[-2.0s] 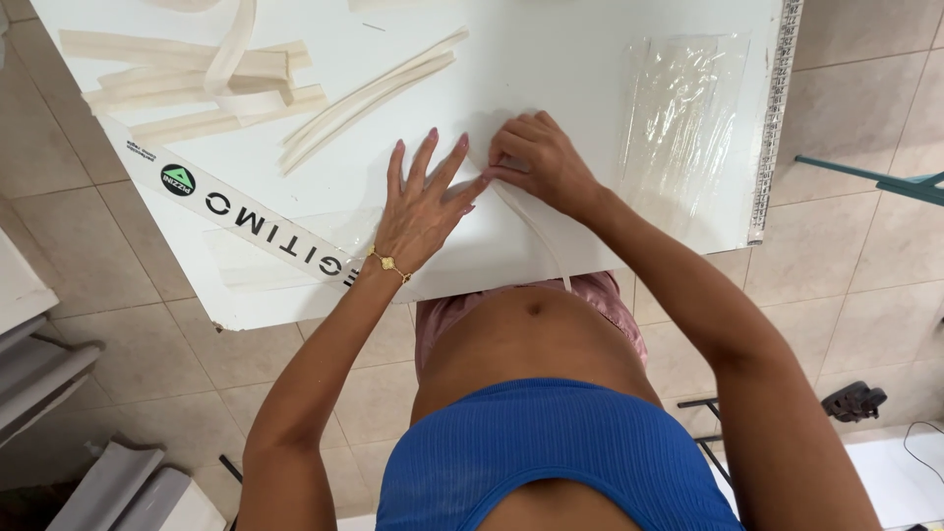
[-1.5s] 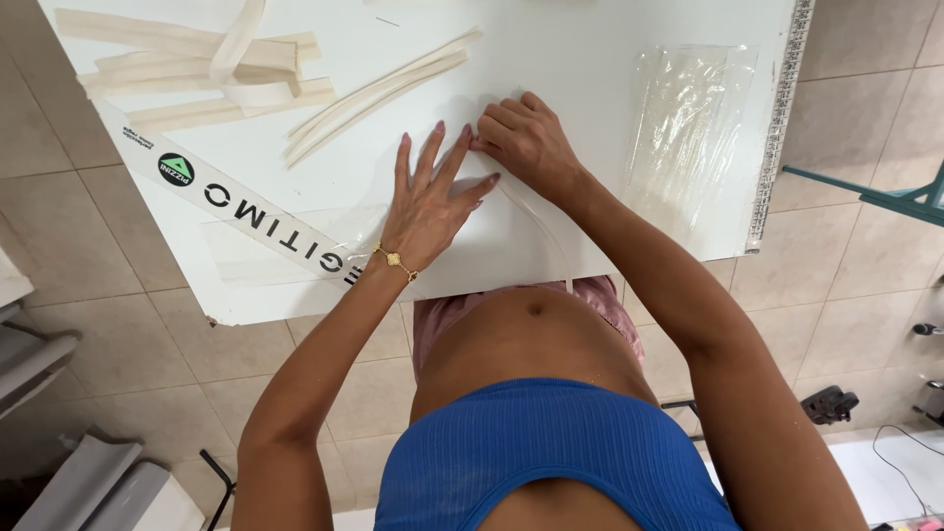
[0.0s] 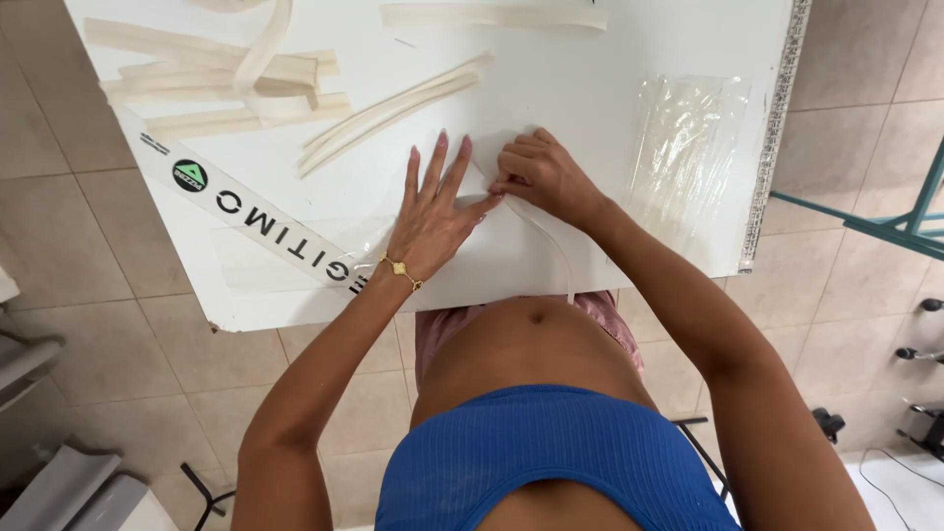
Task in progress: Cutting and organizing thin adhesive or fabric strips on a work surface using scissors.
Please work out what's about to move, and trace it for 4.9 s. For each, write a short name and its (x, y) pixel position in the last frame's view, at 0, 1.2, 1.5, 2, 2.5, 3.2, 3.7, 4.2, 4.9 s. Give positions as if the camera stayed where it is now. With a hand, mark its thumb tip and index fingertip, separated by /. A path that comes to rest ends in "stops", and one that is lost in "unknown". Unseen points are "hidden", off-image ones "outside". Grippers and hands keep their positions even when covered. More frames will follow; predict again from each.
thin cream fabric strip: (525, 215) (525, 208) (526, 184) (512, 169) (514, 162) (404, 127) hidden hidden hidden
bunch of folded cream strips: (392, 108) (392, 108) (392, 108) (392, 108) (392, 108) (390, 103) (444, 124) (459, 106) (482, 95)
left hand: (485, 212)/(502, 196) (471, 205)/(489, 172) (487, 220)/(480, 174) (475, 216)/(462, 170) (472, 215)/(464, 171) (399, 187)/(350, 149) (458, 154)/(428, 102) (432, 145)/(366, 110) (497, 122)/(464, 63)
right hand: (487, 191)/(513, 185) (559, 222)/(571, 217) (508, 240)/(502, 202) (508, 236)/(512, 193) (504, 208)/(517, 157) (415, 179)/(409, 117) (466, 148)/(468, 89) (538, 107)/(549, 58) (553, 35)/(555, 2)

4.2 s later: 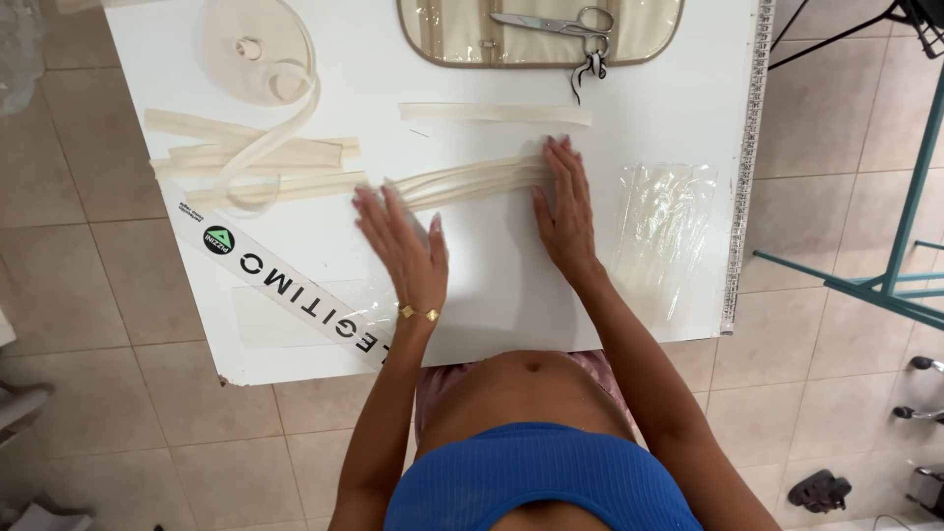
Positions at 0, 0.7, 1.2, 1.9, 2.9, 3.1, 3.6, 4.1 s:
bunch of folded cream strips: (465, 181) (486, 172) stops
thin cream fabric strip: (496, 112) (498, 112) (642, 153) (593, 231) (471, 233) (476, 238) (479, 239) (482, 246)
left hand: (440, 215)/(383, 184) (499, 196)/(471, 147) (506, 259)/(494, 208) (574, 311)/(565, 272) (526, 266)/(528, 258) (544, 251)/(540, 241) (543, 243)/(535, 243) (535, 232)/(523, 235)
right hand: (534, 185)/(544, 147) (548, 126)/(550, 101) (644, 150)/(642, 158) (642, 303)/(637, 295) (553, 243)/(563, 237) (564, 239)/(574, 234) (557, 242)/(558, 242) (559, 236)/(565, 237)

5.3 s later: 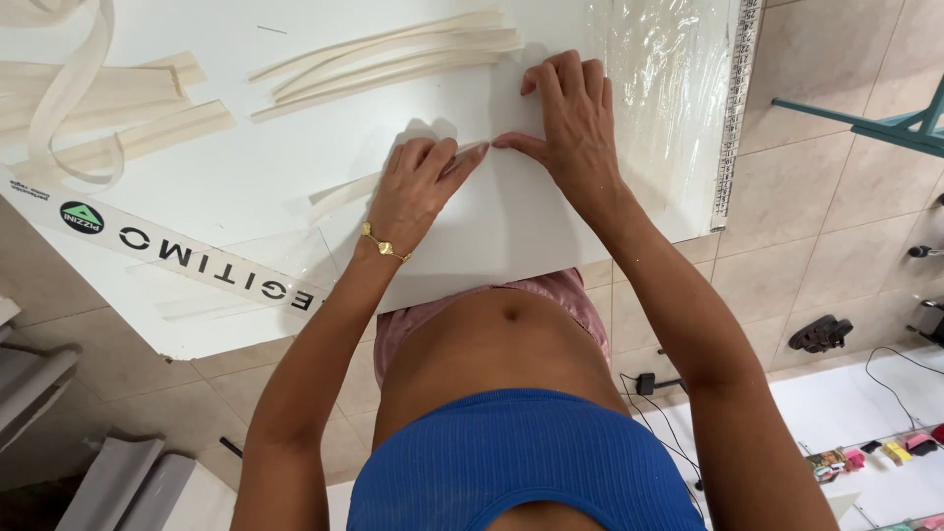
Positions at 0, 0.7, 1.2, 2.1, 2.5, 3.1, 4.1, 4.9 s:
thin cream fabric strip: (397, 174) (397, 176) (394, 181) (385, 194) (416, 205) (432, 199) (435, 213) (431, 215)
left hand: (443, 148)/(484, 141) (441, 156)/(481, 144) (449, 161)/(464, 151) (443, 163)/(439, 158) (462, 149)/(471, 152) (476, 155)/(482, 150) (462, 186)/(489, 142) (458, 213)/(445, 192)
right hand: (486, 138)/(532, 92) (510, 167)/(495, 141) (488, 183)/(472, 150) (477, 185)/(461, 154) (497, 161)/(462, 155) (499, 165)/(462, 161) (475, 154)/(492, 171) (470, 199)/(452, 184)

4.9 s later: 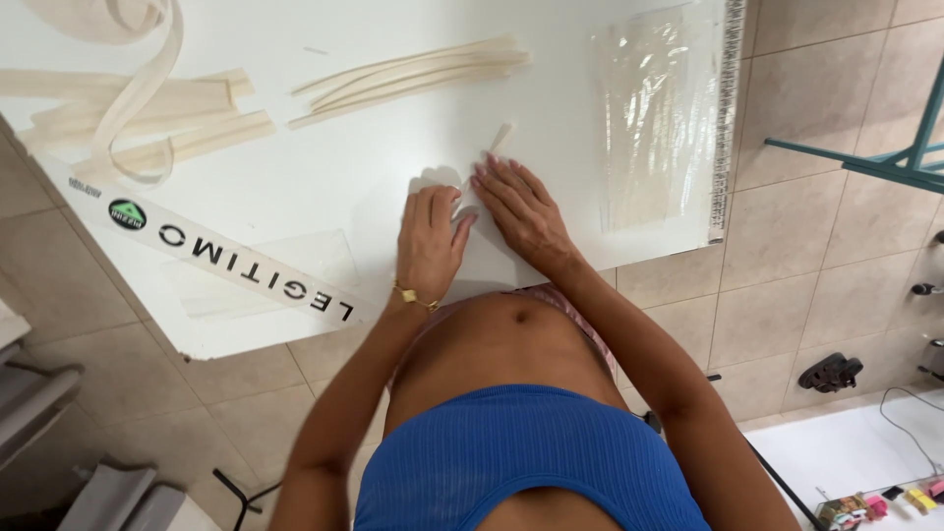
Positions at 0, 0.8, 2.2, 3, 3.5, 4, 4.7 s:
left hand: (473, 215)/(461, 194) (465, 197)/(453, 206) (466, 202)/(482, 173) (461, 205)/(483, 171) (455, 217)/(446, 192) (442, 216)/(442, 215) (441, 216)/(428, 213)
right hand: (486, 198)/(469, 183) (489, 204)/(465, 185) (470, 197)/(488, 197) (476, 196)/(494, 202) (478, 214)/(455, 193) (480, 217)/(451, 199) (484, 219)/(442, 206)

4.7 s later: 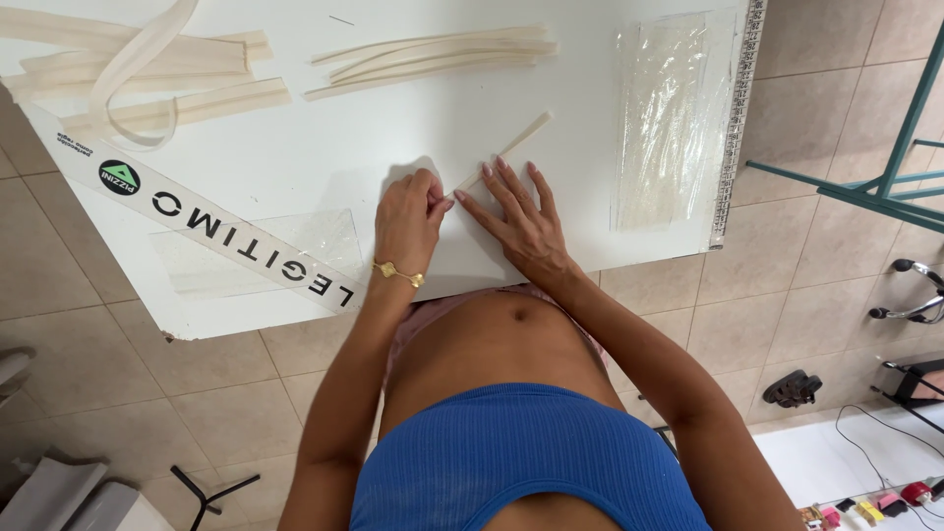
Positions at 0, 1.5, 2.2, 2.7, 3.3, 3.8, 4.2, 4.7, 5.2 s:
thin cream fabric strip: (465, 186) (470, 178) (471, 180) (468, 184) (475, 180) (471, 181) (475, 162) stops
left hand: (449, 205)/(437, 200) (459, 203)/(481, 173) (458, 220)/(448, 193) (445, 211)/(434, 218) (445, 212)/(431, 219) (448, 216)/(446, 210) (449, 216)/(462, 194) (447, 221)/(464, 192) (449, 218)/(470, 185)
right hand: (496, 209)/(455, 193) (465, 193)/(484, 206) (477, 215)/(461, 198) (477, 218)/(452, 200) (483, 219)/(445, 209) (484, 221)/(444, 210) (486, 218)/(447, 212) (461, 199)/(476, 208) (462, 199)/(476, 208)

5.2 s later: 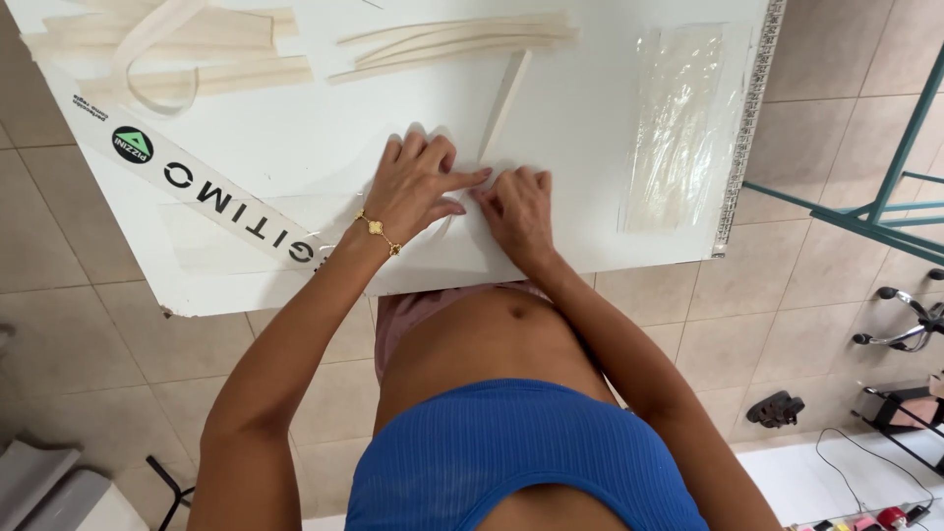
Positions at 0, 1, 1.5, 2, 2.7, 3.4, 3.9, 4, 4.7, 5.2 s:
left hand: (462, 208)/(485, 177) (453, 221)/(445, 229) (452, 231)/(441, 235) (449, 240)/(441, 244) (442, 236)/(438, 246) (441, 239)/(432, 246) (449, 225)/(457, 207) (452, 225)/(460, 207) (449, 235)/(459, 206) (451, 237)/(461, 206)
right hand: (476, 191)/(490, 201) (479, 214)/(456, 195) (486, 219)/(449, 214) (486, 224)/(449, 218) (487, 230)/(444, 226) (486, 232)/(440, 229) (487, 232)/(442, 230) (487, 231)/(443, 231) (470, 246)/(448, 245) (453, 227)/(469, 235)

